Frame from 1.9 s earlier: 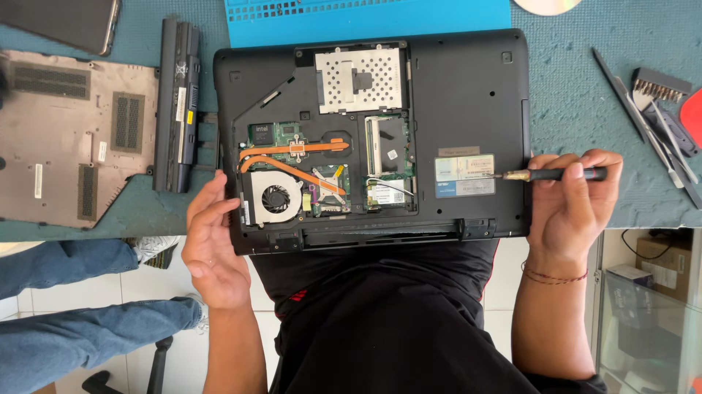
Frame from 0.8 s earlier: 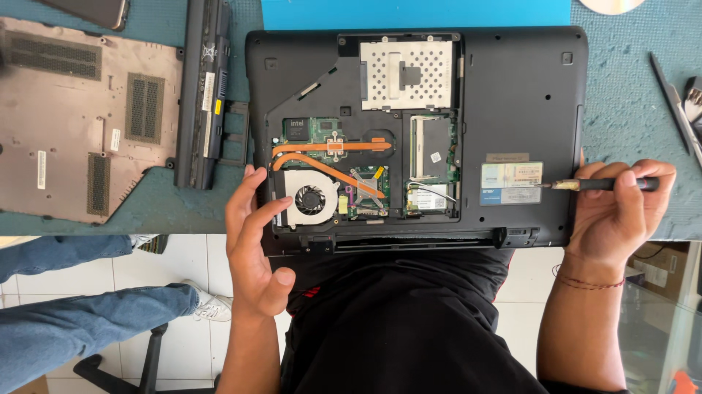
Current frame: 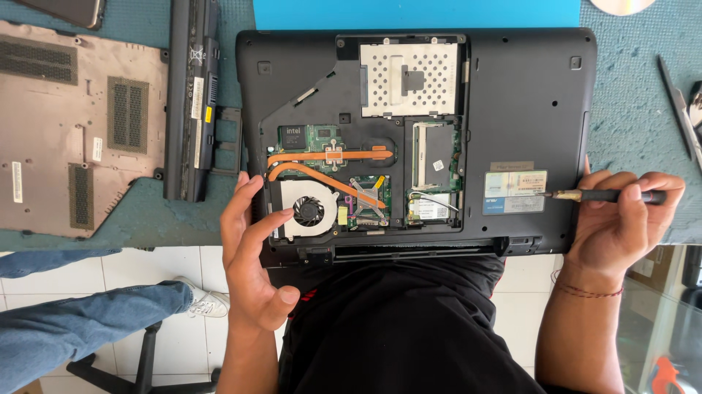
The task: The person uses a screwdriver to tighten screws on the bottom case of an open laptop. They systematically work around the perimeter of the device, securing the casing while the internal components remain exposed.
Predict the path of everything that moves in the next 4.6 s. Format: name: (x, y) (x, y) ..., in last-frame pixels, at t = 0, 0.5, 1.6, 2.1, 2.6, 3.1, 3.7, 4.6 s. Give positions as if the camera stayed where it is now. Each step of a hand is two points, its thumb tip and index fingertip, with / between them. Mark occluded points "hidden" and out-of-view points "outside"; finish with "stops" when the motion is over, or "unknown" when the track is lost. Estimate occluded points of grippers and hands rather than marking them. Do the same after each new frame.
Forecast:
black and red screwdriver: (603, 196) (601, 194) (608, 199) (606, 211) (605, 209) (601, 209) stops
left hand: (290, 290)/(291, 215) (292, 292)/(293, 215) (312, 304)/(319, 217) (287, 318)/(315, 221) (285, 315)/(308, 221) (297, 306)/(308, 219) (289, 297)/(299, 217) (285, 288)/(292, 217)
right hand: (630, 188)/(642, 193) (628, 187)/(638, 190) (634, 189)/(645, 191) (629, 206)/(651, 195) (632, 203)/(653, 190) (620, 207)/(647, 191) (621, 202)/(643, 187) (620, 201)/(641, 187)

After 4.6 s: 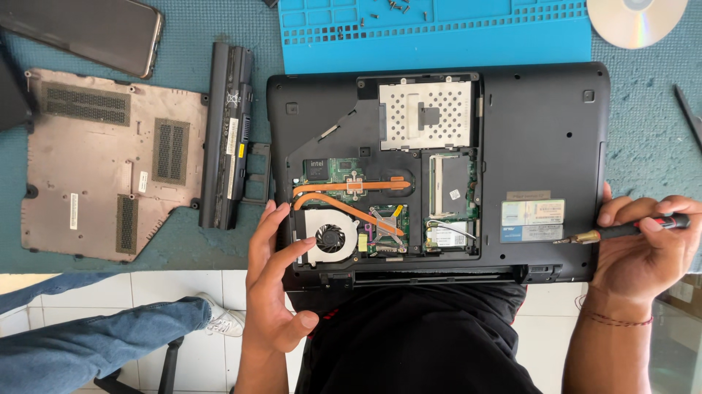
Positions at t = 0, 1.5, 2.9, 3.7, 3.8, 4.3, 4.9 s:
left hand: (311, 315)/(315, 245) (321, 310)/(322, 245) (326, 312)/(322, 248) (324, 309)/(320, 243) (323, 308)/(318, 244) (331, 303)/(321, 241) (347, 285)/(325, 236)

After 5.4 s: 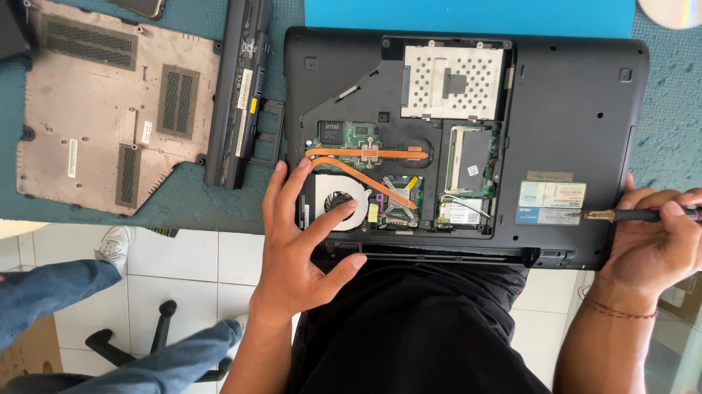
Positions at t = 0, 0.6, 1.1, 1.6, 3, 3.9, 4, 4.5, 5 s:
black and red screwdriver: (636, 214) (636, 215) (639, 213) (639, 214) (427, 212) (412, 209) (417, 203) (626, 176) (651, 193)
left hand: (362, 253)/(355, 208) (363, 249)/(351, 203) (391, 250)/(371, 206) (405, 246)/(376, 207) (382, 253)/(360, 213) (384, 248)/(365, 209) (383, 250)/(362, 208) (330, 239)/(310, 200) (399, 240)/(386, 240)
right hand: (668, 212)/(678, 203) (664, 212)/(678, 205) (662, 209)/(682, 202) (662, 209)/(682, 202) (441, 212)/(459, 210) (419, 219)/(426, 213) (425, 213)/(437, 203) (673, 158)/(680, 160) (671, 189)/(700, 197)

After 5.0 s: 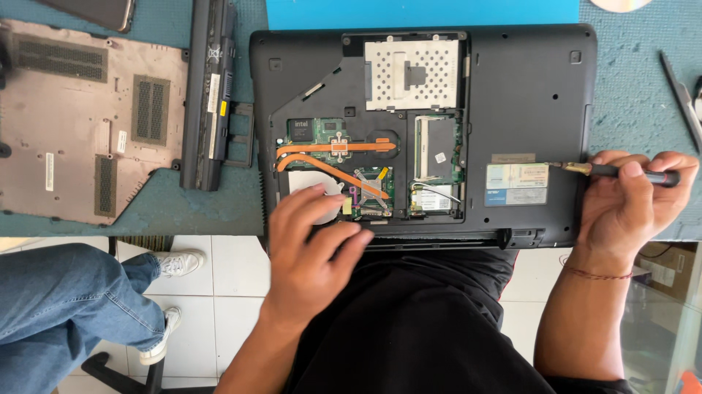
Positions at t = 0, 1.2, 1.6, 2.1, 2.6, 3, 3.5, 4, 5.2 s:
black and red screwdriver: (612, 171) (597, 173) (598, 174) (598, 183) stops
left hand: (368, 230)/(355, 230) (393, 218)/(407, 230) (271, 238)/(265, 195) (279, 221)/(276, 190) (270, 217)/(275, 194) (273, 218)/(277, 195) stops
right hand: (630, 165)/(657, 171) (617, 163)/(645, 172) (618, 165)/(644, 173) (619, 176)/(642, 179) (625, 179)/(642, 180) (625, 174)/(646, 177) stops

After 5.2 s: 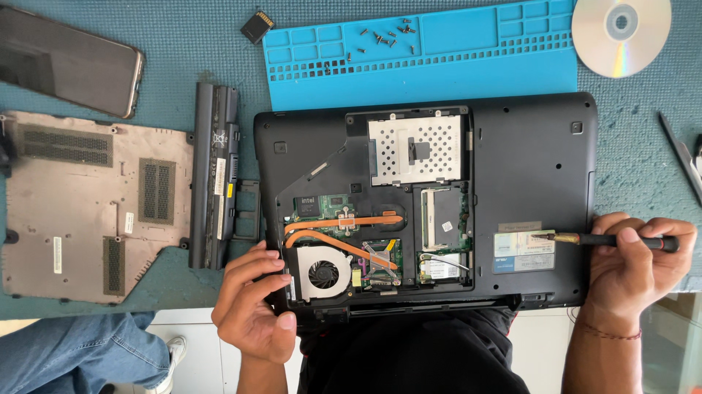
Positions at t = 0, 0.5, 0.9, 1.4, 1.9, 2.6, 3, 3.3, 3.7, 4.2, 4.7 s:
black and red screwdriver: (604, 240) (613, 230) (620, 216) (623, 209) (613, 218) (610, 217) (612, 219) (612, 220) (611, 220) (610, 215) (625, 164)
left hand: (287, 315)/(287, 279) (293, 320)/(291, 278) (295, 316)/(292, 274) (298, 309)/(293, 272) (302, 310)/(295, 272) (300, 311)/(293, 274) (300, 312)/(297, 276) (300, 311)/(296, 276) (300, 311)/(297, 275) (295, 315)/(294, 280) (288, 314)/(290, 277)
right hand: (628, 231)/(651, 238) (646, 228)/(658, 235) (645, 227)/(669, 233) (643, 225)/(673, 228) (655, 220)/(665, 225) (648, 219)/(660, 223) (618, 220)/(662, 227) (614, 221)/(664, 227) (622, 220)/(664, 223) (632, 217)/(661, 224) (662, 150)/(685, 162)

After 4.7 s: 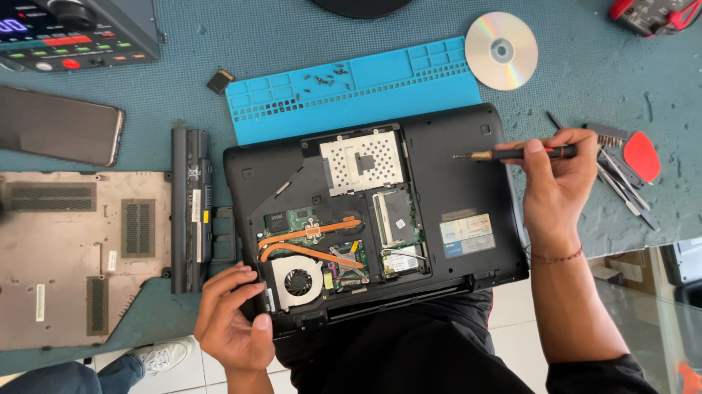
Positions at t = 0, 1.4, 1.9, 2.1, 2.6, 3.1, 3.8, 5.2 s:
black and red screwdriver: (516, 154) (439, 89) (413, 90) (389, 69) (377, 63) (410, 98) (436, 240) (454, 254)
tiny dark screw: hidden hidden hidden hidden (327, 84) (357, 118) hidden (396, 274)
left hand: (261, 313)/(262, 286) (252, 316)/(253, 289) (252, 315)/(253, 289) (250, 317)/(253, 291) (249, 320)/(252, 292) (253, 319)/(255, 292) (386, 279)/(385, 254) (398, 288)/(396, 279)
right hand: (535, 139)/(553, 146) (446, 75)/(468, 72) (414, 84)/(436, 74) (388, 65)/(412, 55) (380, 55)/(402, 47) (414, 86)/(435, 82) (443, 242)/(460, 221) (465, 253)/(480, 239)

